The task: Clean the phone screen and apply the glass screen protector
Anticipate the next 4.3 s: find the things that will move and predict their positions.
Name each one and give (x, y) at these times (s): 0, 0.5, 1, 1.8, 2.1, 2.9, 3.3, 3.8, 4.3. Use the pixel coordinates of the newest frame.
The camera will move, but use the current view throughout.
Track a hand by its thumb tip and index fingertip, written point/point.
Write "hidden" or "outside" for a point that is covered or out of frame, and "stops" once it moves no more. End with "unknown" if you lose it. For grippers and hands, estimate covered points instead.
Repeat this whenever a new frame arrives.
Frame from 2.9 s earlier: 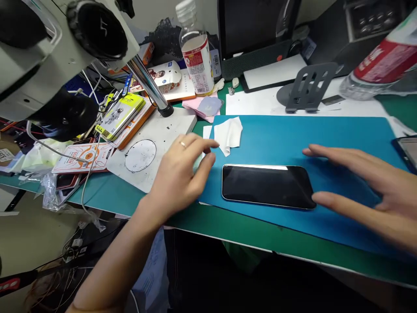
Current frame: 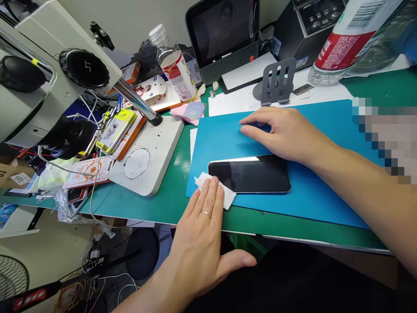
white cleaning cloth: (216, 190) (217, 191) (216, 193) (220, 186) (216, 188) (226, 185) (213, 186) (225, 186) (221, 183)
left hand: (259, 255)/(230, 185) (253, 250)/(227, 184) (243, 243)/(227, 189) (212, 212)/(230, 187) (200, 203)/(228, 190) (219, 197)/(235, 185) (213, 190)/(223, 183) (230, 181)/(215, 183) (228, 181)/(214, 180)
right hand: (242, 128)/(236, 128) (240, 129)/(233, 128) (239, 133)/(232, 130) (239, 132)/(233, 132) (239, 131)/(233, 132) (239, 128)/(234, 115) (239, 130)/(231, 119) stops

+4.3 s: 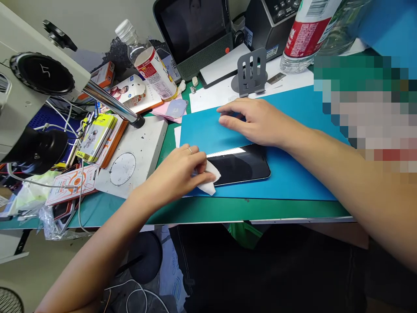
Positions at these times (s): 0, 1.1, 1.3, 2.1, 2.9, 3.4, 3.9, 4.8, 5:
white cleaning cloth: (207, 177) (237, 169) (256, 170) (265, 172) (252, 161) (260, 160) (243, 150) (247, 146) (220, 150)
left hand: (214, 173)/(199, 175) (246, 167)/(226, 162) (261, 168)/(242, 161) (276, 173)/(248, 159) (255, 161)/(232, 149) (264, 160)/(240, 148) (246, 146)/(226, 141) (251, 143)/(229, 142) (222, 148)/(203, 148)
right hand: (218, 121)/(212, 114) (223, 113)/(218, 109) (225, 107)/(219, 105) (234, 90)/(226, 109) (240, 87)/(225, 106) (238, 86)/(225, 110) (232, 109)/(226, 108) stops

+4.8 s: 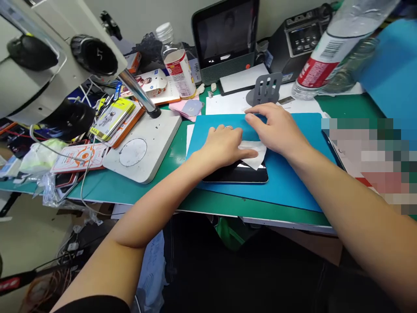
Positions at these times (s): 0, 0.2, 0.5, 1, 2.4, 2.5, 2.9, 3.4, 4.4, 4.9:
white cleaning cloth: (251, 154) (227, 152) (217, 142) (220, 146) (229, 157) (234, 157) (250, 173) (264, 169) (263, 167) (215, 164)
left hand: (256, 151)/(237, 147) (229, 152)/(212, 148) (211, 138)/(208, 142) (217, 148)/(216, 153) (222, 176)/(229, 166) (225, 183)/(235, 166) (237, 214)/(251, 177) (261, 227)/(269, 171) (298, 235)/(264, 168) (240, 205)/(218, 167)
right hand: (247, 116)/(241, 113) (244, 117)/(239, 115) (238, 122)/(235, 122) (226, 143)/(226, 143) (241, 128)/(226, 138) (242, 127)/(226, 138) (242, 125)/(224, 136) (253, 115)/(229, 129) (266, 99)/(236, 123) (259, 98)/(238, 123)

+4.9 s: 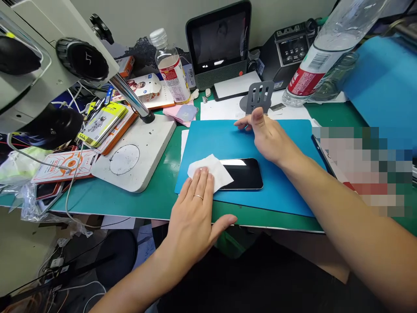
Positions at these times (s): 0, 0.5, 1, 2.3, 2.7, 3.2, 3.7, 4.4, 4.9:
smartphone with black screen and silver edges: (235, 174) (235, 174) (235, 174) (216, 172) (214, 149) (201, 154) stops
white cleaning cloth: (211, 172) (213, 165) (216, 144) (204, 142) stops
left hand: (237, 215)/(214, 174) (213, 174)/(214, 168) (216, 132)/(219, 133) (190, 133)/(205, 136) (221, 182)/(219, 132) (208, 203)/(214, 131) (213, 195)/(206, 127) (214, 203)/(208, 126) (212, 203)/(209, 125)
right hand: (254, 107)/(233, 131) (235, 136)/(234, 144) (227, 135)/(227, 137) (215, 187)/(208, 161) (219, 172)/(212, 134) (222, 162)/(215, 130) (206, 119)/(194, 123) (214, 128)/(196, 129) (214, 129)/(197, 130)

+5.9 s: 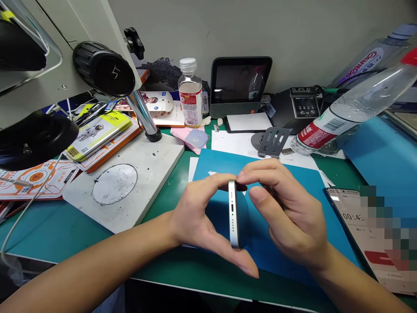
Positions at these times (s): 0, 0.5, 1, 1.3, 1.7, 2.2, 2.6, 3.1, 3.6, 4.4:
smartphone with black screen and silver edges: (234, 214) (239, 222) (252, 221) (243, 218) (235, 209) (233, 212) (232, 213) (231, 213) (231, 214) (235, 221)
left hand: (255, 296)/(249, 183) (252, 280)/(247, 177) (265, 288)/(259, 185) (258, 281)/(256, 183) (254, 278)/(252, 182) (251, 286)/(253, 182) (250, 285)/(251, 183) (249, 288)/(250, 185) (249, 284)/(249, 184) (251, 293)/(248, 191)
right hand: (249, 190)/(238, 185) (255, 196)/(246, 194) (262, 199)/(251, 196) (255, 201)/(247, 193) (250, 192)/(243, 191) (254, 184)/(241, 183) (252, 184)/(240, 184) (253, 183)/(239, 184) (248, 189)/(234, 187) (251, 190)/(238, 191)

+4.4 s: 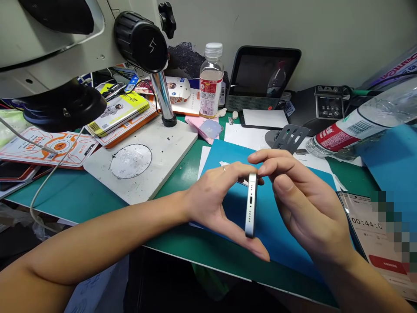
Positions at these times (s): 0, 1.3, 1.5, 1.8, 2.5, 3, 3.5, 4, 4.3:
left hand: (261, 269)/(270, 177) (262, 273)/(277, 180) (257, 271)/(271, 175) (257, 270)/(274, 177) (259, 273)/(274, 179) (255, 271)/(269, 178) (256, 254)/(265, 169) (254, 260)/(263, 173) (252, 256)/(261, 172)
right hand: (275, 176)/(260, 176) (279, 168)/(269, 181) (281, 168)/(269, 180) (282, 169)/(277, 187) (282, 170)/(277, 189) (284, 169)/(280, 188) (272, 182)/(261, 169) (283, 183)/(270, 177) (289, 185)/(270, 177)

